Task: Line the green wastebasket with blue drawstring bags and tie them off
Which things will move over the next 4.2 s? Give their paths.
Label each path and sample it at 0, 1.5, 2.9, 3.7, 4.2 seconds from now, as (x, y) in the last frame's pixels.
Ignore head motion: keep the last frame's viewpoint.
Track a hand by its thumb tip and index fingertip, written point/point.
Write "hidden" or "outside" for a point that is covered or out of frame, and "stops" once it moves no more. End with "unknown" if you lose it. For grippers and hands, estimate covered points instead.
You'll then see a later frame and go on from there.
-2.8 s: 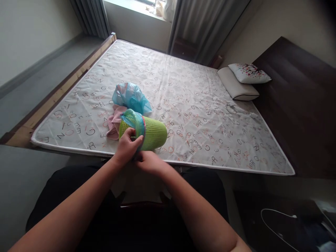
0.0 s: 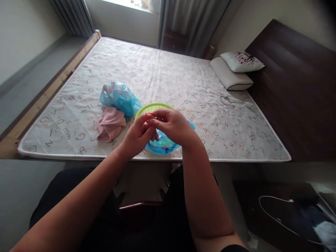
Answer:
blue drawstring bag: (164, 142) (170, 133) (160, 134) (158, 131) (158, 131)
left hand: (160, 127)/(154, 119) (164, 133)/(161, 113) (172, 147)/(169, 147) (147, 116)/(148, 122) (150, 125)/(148, 127)
right hand: (144, 121)/(149, 125) (179, 94)/(178, 110) (171, 101)/(169, 106) (166, 132)/(156, 123) (155, 129)/(154, 128)

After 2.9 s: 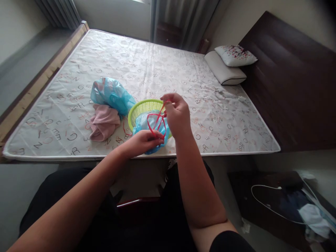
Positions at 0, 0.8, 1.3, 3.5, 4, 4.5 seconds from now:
blue drawstring bag: (151, 130) (149, 128) (149, 128) (56, 108) (69, 102) (69, 102)
pink cloth: (104, 122) (104, 122) (104, 122) (104, 122) (130, 118) (175, 111)
left hand: (166, 143)/(163, 143) (139, 112)/(141, 119) (143, 122)/(141, 124) (89, 111)/(83, 103) unknown
right hand: (163, 96)/(162, 101) (160, 128)/(149, 119) (148, 126)/(148, 125) (163, 102)/(163, 102) (168, 105)/(167, 107) (168, 109)/(166, 112)

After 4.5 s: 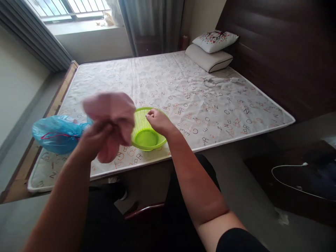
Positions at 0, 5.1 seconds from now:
pink cloth: (111, 122) (93, 146)
left hand: (111, 125)/(110, 122) (124, 169)/(121, 172)
right hand: (146, 115)/(147, 118) (112, 152)/(113, 150)

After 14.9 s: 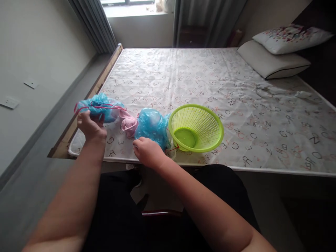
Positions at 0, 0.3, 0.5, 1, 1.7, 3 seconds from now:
blue drawstring bag: (99, 109) (118, 138) (126, 149) (133, 150) (135, 148) (139, 146)
left hand: (91, 112)/(89, 112) (143, 140)/(139, 143) (140, 137)/(136, 141) (137, 131)/(135, 133) (136, 128)/(134, 131) (139, 134)/(139, 134)
right hand: (135, 147)/(135, 147) (139, 131)/(139, 132) (145, 137)/(145, 133) (155, 130)/(150, 128) (157, 125)/(154, 128) (158, 121)/(159, 122)

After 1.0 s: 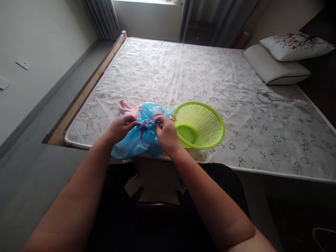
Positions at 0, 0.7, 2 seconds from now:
blue drawstring bag: (134, 142) (137, 140) (142, 139)
right hand: (158, 124)/(153, 122) (161, 119)/(157, 122) (163, 115)/(163, 117)

